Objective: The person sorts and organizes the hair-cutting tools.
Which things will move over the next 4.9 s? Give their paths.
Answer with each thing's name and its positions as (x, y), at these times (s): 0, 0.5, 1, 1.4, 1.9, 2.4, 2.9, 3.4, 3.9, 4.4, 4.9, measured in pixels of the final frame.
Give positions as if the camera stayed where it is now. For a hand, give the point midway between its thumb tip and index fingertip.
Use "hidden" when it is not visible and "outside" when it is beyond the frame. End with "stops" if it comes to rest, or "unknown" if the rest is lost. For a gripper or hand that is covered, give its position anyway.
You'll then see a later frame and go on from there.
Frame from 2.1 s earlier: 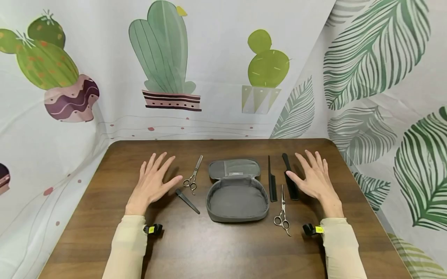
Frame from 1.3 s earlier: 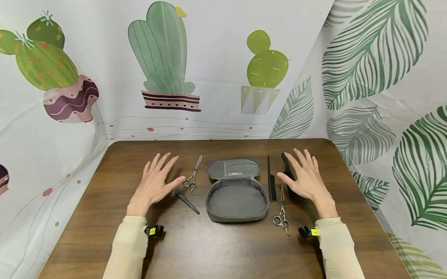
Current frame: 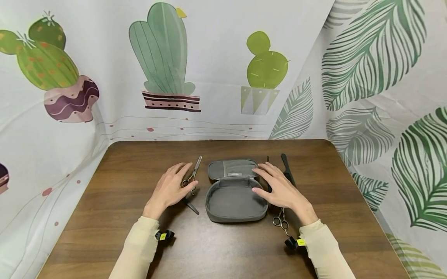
silver thinning scissors: (194, 174) (194, 174) (194, 174) (195, 173) (195, 174) (194, 175) (194, 176) (193, 175) (192, 169) (200, 164) (219, 167)
left hand: (190, 172) (189, 174) (190, 179) (189, 184) (187, 185) (187, 188) (186, 189) (184, 190) (184, 183) (191, 178) (207, 183)

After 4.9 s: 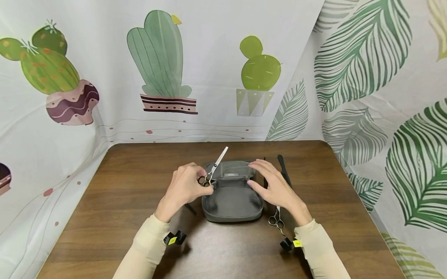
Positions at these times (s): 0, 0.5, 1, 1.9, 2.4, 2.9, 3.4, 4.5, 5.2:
silver thinning scissors: (214, 167) (230, 177) (237, 182) (235, 180) (237, 177) (237, 176) (238, 177) (229, 180) (229, 181)
left hand: (204, 183) (217, 190) (222, 195) (219, 188) (225, 183) (223, 183) (222, 180) (214, 185) (213, 187)
right hand: (244, 174) (244, 170) (245, 168) (247, 170) (251, 166) (252, 165) (252, 167) (244, 169) (242, 179)

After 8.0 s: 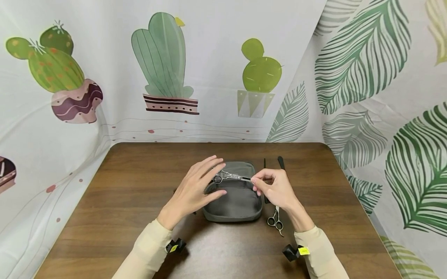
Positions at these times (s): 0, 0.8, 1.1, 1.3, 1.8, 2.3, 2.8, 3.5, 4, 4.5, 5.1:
silver thinning scissors: (233, 177) (233, 179) (232, 180) (231, 180) (230, 179) (222, 173) (209, 169) (200, 168) stops
left hand: (220, 179) (220, 180) (219, 182) (218, 182) (217, 181) (206, 178) (196, 174) (189, 173) stops
right hand: (246, 181) (246, 182) (245, 181) (243, 182) (243, 176) (251, 167) (251, 171) (247, 176) stops

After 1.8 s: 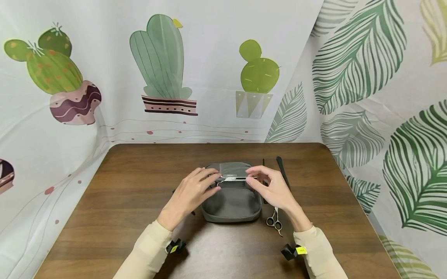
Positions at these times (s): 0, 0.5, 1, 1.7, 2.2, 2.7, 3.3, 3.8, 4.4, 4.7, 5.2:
silver thinning scissors: (229, 179) (221, 174) (208, 169) (199, 169) (198, 170) (198, 171) (199, 171) (200, 169) (203, 168) (209, 168) (215, 166)
left hand: (216, 182) (205, 178) (195, 175) (188, 174) (187, 174) (186, 174) (188, 173) (189, 170) (195, 169) (201, 169) (207, 167)
right hand: (242, 177) (250, 168) (250, 171) (246, 176) stops

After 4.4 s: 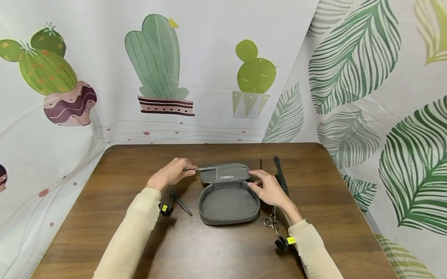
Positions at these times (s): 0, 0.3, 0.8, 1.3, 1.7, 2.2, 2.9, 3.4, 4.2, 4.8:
silver thinning scissors: (200, 169) (206, 169) (213, 167) (217, 166) (220, 166) (220, 166) (220, 166) (214, 168) stops
left hand: (192, 170) (198, 169) (204, 168) (212, 167) (213, 166) (214, 166) (214, 166) (212, 164) (203, 185) (204, 197)

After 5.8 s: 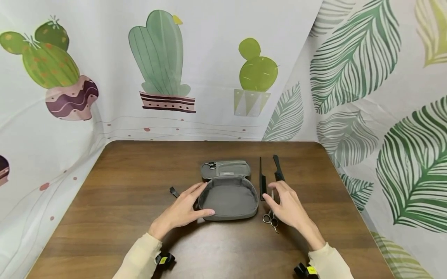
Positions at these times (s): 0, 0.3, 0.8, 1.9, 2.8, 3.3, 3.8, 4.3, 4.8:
silver cutting scissors: (271, 212) (271, 212) (272, 204) (274, 200) (278, 193) (270, 181) (264, 175) (257, 167) (253, 161)
right hand: (261, 189) (264, 200) (265, 202) (271, 205) (275, 198) (268, 186) (259, 173) (255, 166) (250, 161)

